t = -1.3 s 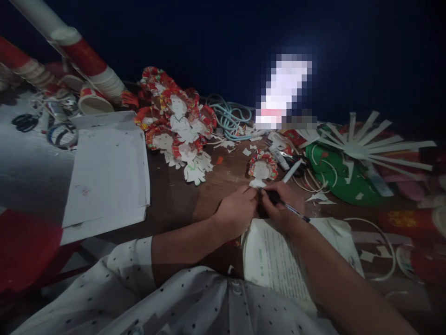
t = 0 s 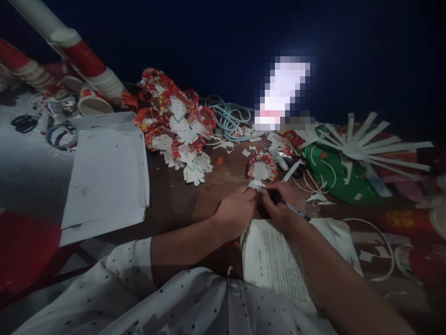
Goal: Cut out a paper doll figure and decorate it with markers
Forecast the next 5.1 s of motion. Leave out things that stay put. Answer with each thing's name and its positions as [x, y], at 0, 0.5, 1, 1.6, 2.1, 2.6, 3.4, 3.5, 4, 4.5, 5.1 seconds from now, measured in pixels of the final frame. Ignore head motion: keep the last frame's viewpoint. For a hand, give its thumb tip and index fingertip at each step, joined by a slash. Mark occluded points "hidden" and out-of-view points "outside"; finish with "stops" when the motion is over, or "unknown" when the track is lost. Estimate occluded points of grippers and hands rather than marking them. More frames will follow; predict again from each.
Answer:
black pen: [289, 206] [288, 205] [288, 204] [288, 204] [288, 204] [299, 206] [287, 206] stops
right hand: [263, 192]/[264, 190] [264, 191]/[265, 189] [264, 190]/[265, 188] [265, 189]/[265, 188] [265, 189]/[266, 187] [275, 187]/[276, 182] [263, 195]/[263, 192] stops

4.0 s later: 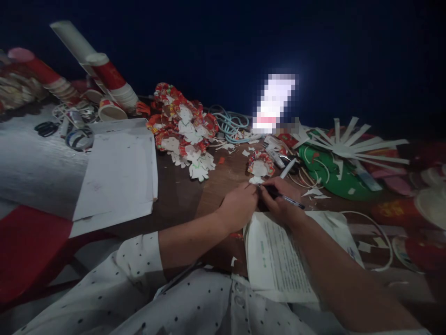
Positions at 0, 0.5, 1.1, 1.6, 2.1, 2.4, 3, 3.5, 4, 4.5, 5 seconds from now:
black pen: [284, 197] [281, 196] [280, 196] [280, 196] [281, 196] [280, 196] [280, 196] [287, 198] [313, 190] [349, 173] [315, 186]
left hand: [256, 200]/[257, 197] [256, 199]/[256, 197] [256, 199]/[257, 196] [256, 199]/[256, 196] [256, 199]/[257, 196] [256, 199]/[257, 194] [255, 199]/[256, 195] [255, 200]/[256, 197] [254, 200]/[257, 194] [260, 195]/[268, 190] [260, 196]/[270, 189]
right hand: [261, 188]/[261, 187] [261, 187]/[261, 186] [261, 187]/[261, 187] [260, 187]/[261, 186] [260, 187]/[262, 187] [261, 187]/[261, 187] [261, 187]/[261, 186] [266, 184]/[266, 182] [283, 176]/[283, 172] [309, 171]/[306, 161] [306, 175]/[300, 159]

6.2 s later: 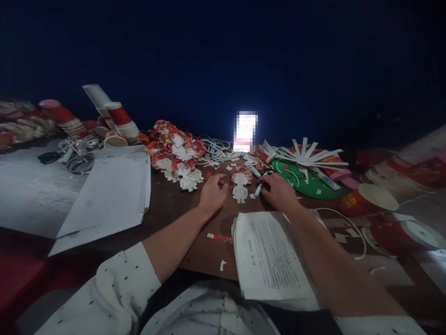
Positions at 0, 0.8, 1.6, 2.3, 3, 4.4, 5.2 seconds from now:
white marker with green end: [259, 187] [259, 187] [260, 185] [273, 181] [261, 187] [254, 185] [255, 186]
black-handled scissors: [261, 171] [270, 168] [262, 171] stops
left hand: [224, 184]/[225, 175] [238, 175]/[231, 168] [236, 177]/[229, 166] [239, 206]/[239, 208] [239, 207]/[242, 205] [240, 208]/[240, 208] [239, 208]/[240, 209]
right hand: [263, 186]/[258, 182] [273, 178]/[274, 163] [267, 181]/[261, 172] [272, 179]/[268, 177] [247, 185]/[247, 180] [242, 186]/[241, 184] [241, 185]/[241, 185]

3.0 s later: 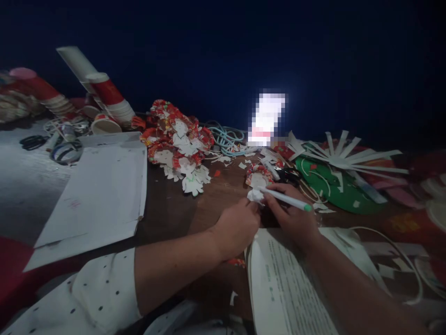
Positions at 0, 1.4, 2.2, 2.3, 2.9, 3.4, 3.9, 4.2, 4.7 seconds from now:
white marker with green end: [286, 199] [275, 192] [276, 193] [276, 193] [277, 193] stops
right hand: [268, 196]/[267, 188] [259, 194]/[258, 190] [259, 193]/[257, 191] [259, 194]/[257, 191] [260, 194]/[259, 193] [261, 194]/[260, 192] stops

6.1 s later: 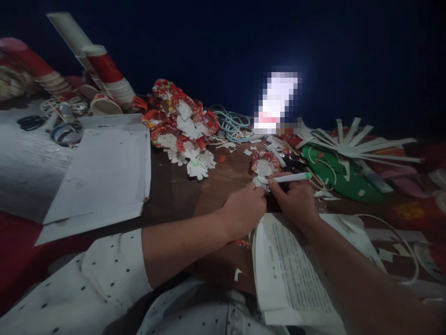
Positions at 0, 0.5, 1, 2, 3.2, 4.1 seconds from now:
white marker with green end: [290, 178] [291, 177] [292, 177] [314, 178] [312, 175] [311, 172]
left hand: [261, 206]/[258, 207] [261, 206]/[258, 207] [261, 207]/[258, 208] [259, 204]/[259, 204] [244, 169]/[244, 161] [245, 171]/[246, 163]
right hand: [270, 178]/[270, 180] [272, 178]/[271, 178] [273, 177]/[273, 177] [297, 170]/[293, 162] [320, 170]/[322, 153] [333, 173]/[327, 159]

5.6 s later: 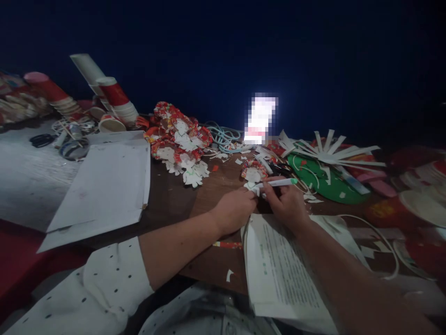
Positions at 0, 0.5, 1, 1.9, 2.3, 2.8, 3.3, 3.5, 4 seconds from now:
left hand: [254, 206]/[256, 205] [255, 206]/[254, 206] [251, 206]/[253, 204] [250, 205]/[250, 206] [251, 206]/[251, 207] [251, 207]/[251, 207] [251, 210]/[251, 209] [250, 209]/[250, 209] [250, 213]/[249, 213]
right hand: [265, 184]/[263, 182] [263, 182]/[263, 182] [260, 184]/[260, 184] stops

